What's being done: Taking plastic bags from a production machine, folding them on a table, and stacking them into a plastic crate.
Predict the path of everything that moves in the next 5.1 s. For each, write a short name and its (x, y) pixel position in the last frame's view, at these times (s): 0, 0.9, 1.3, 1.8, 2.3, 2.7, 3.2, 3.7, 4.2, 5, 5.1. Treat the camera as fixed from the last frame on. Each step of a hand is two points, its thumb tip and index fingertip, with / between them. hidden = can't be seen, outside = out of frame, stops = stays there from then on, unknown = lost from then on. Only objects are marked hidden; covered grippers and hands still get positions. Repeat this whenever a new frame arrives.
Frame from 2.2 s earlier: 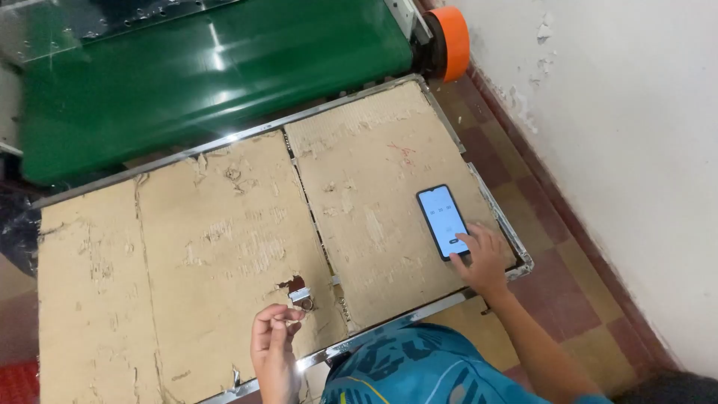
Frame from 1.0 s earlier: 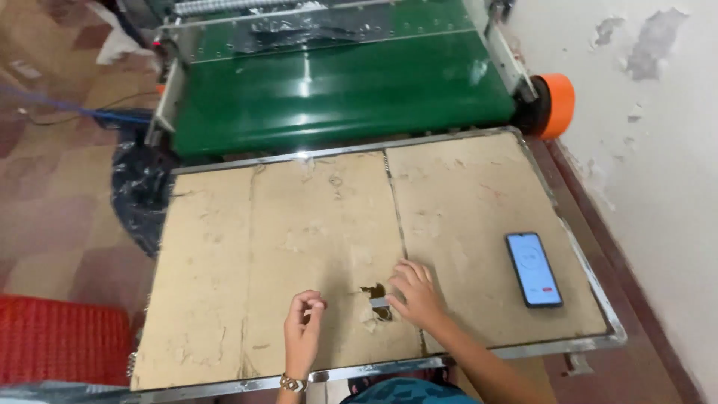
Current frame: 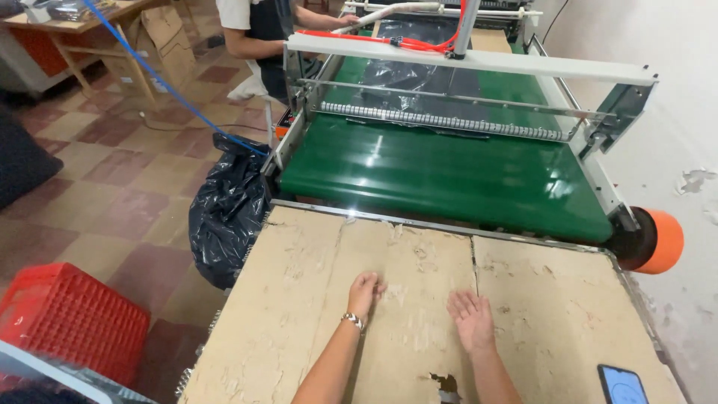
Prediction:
bunch of black plastic bags: (422, 76) (427, 144) (409, 161) (382, 341) (380, 352) (385, 348) (389, 346) (408, 391) outside (422, 255) (424, 258)
left hand: (376, 274)/(377, 280) (389, 197)/(394, 206) (392, 202)/(386, 218) outside (278, 362)/(263, 368) (262, 373)/(245, 360) (260, 377)/(236, 383) outside outside/(202, 381) (284, 306)/(274, 322) (280, 312)/(272, 326)
right hand: (486, 295)/(466, 290) (503, 276)/(490, 272) (517, 273)/(501, 277) (517, 399)/(515, 394) outside outside outside/(525, 390) outside unknown

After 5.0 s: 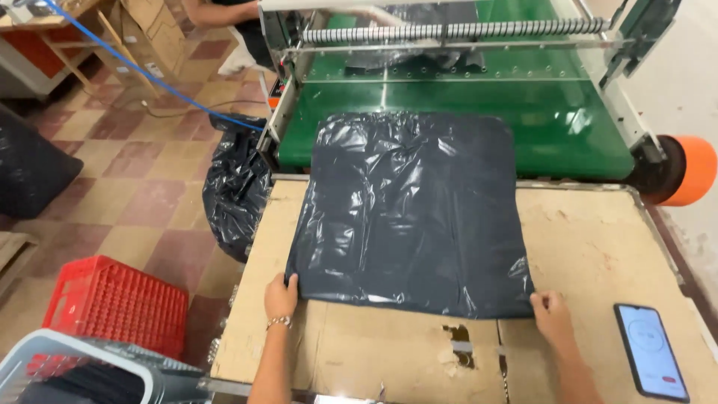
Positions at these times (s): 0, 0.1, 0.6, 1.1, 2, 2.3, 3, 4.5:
bunch of black plastic bags: (412, 213) (415, 214) (414, 261) (413, 253) (419, 240) (426, 269) (424, 280) (415, 299)
left hand: (294, 274)/(288, 289) (292, 279)/(286, 293) (388, 363)/(385, 330) (364, 260)/(355, 239) (347, 179)/(368, 197) (287, 186)/(313, 188) (335, 212)/(332, 199) (381, 331)/(374, 296)
right hand: (534, 294)/(536, 298) (543, 298)/(547, 307) (415, 372)/(415, 337) (432, 273)/(444, 245) (503, 187)/(512, 178) (522, 236)/(514, 233) (485, 215)/(486, 199) (398, 334)/(414, 294)

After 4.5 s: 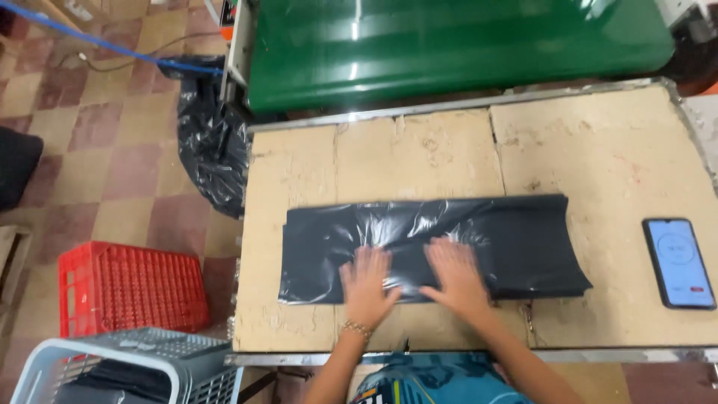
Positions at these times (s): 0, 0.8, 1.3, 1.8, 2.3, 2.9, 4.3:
bunch of black plastic bags: (432, 249) (427, 253) (432, 299) (482, 274) (488, 276) (384, 336) outside
left hand: (399, 286)/(387, 252) (343, 293)/(325, 254) (408, 310)/(405, 308) (407, 255)/(402, 257) (448, 233)/(432, 220) (350, 342)/(340, 314) outside
right hand: (418, 286)/(430, 244) (472, 241)/(498, 212) (394, 355)/(387, 339) (482, 330)/(475, 323) (542, 302)/(552, 295) (432, 253)/(426, 217) outside

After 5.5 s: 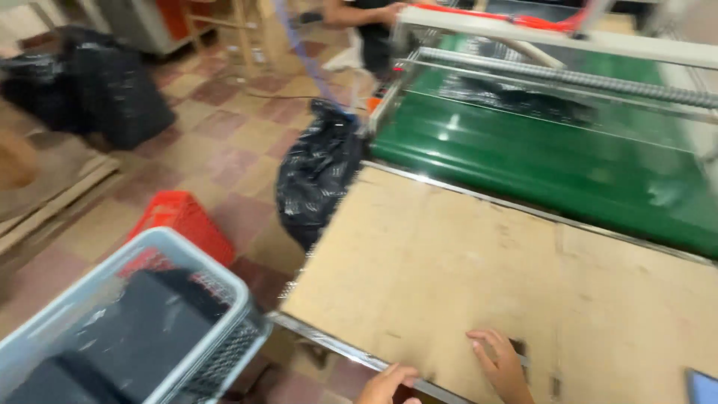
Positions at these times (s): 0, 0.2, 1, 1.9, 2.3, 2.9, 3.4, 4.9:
left hand: (417, 396)/(413, 372) (483, 401)/(479, 377) (434, 283)/(429, 275) (429, 292)/(426, 286) (428, 292)/(425, 286) (430, 290)/(423, 288) (430, 282)/(420, 289) (496, 209)/(492, 215)
right hand: (475, 343)/(467, 337) (547, 362)/(540, 353) (549, 360)/(562, 341) outside (682, 400)/outside (501, 309)/(523, 290) (499, 309)/(520, 291) (512, 311)/(522, 295)

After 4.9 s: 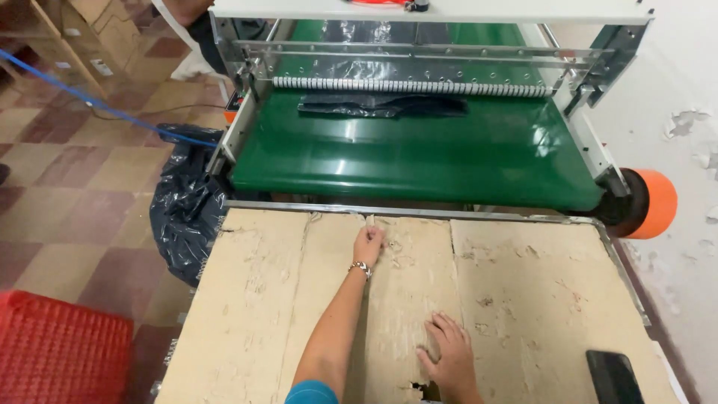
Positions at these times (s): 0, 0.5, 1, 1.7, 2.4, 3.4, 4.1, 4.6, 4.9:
bunch of black plastic bags: (384, 67) (380, 131) (376, 221) (377, 394) (387, 300) (386, 329) (393, 319) (399, 278) (394, 276)
left hand: (382, 228)/(380, 236) (343, 192)/(352, 196) (324, 290)/(323, 282) (268, 286)/(244, 305) (258, 376)/(240, 380) outside (355, 347)/(350, 309) (365, 271)/(361, 245) (362, 263)/(358, 245)
right hand: (418, 349)/(425, 325) (417, 346)/(423, 322) (476, 309)/(514, 289) outside (523, 400)/(538, 382) outside (371, 373)/(375, 344) (414, 257)/(429, 234) (477, 214)/(502, 208)

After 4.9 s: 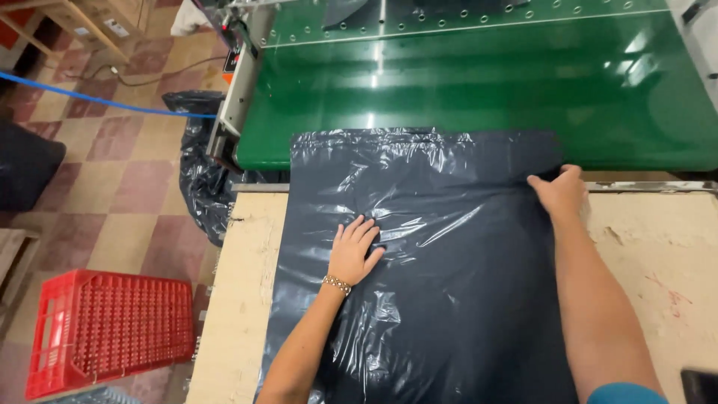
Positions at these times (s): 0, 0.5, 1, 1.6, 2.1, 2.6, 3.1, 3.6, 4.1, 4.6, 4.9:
bunch of black plastic bags: (421, 269) (438, 312) (439, 330) (426, 332) (425, 367) (423, 363) (432, 358) (430, 351) (429, 351) outside (493, 396)
left hand: (384, 250)/(379, 228) (279, 199)/(327, 206) (316, 221)/(307, 211) (294, 220)/(292, 215) (257, 360)/(256, 365) outside/(280, 383) (343, 394)/(318, 355) (403, 348)/(391, 300) (315, 394)/(314, 373) (397, 385)/(402, 389) (401, 371)/(400, 364)
right hand: (531, 178)/(566, 168) (561, 242)/(559, 234) (555, 248)/(539, 235) (543, 228)/(547, 220) outside/(611, 401) outside (460, 399)/(491, 359) (427, 329)/(449, 294) outside/(398, 360) outside outside

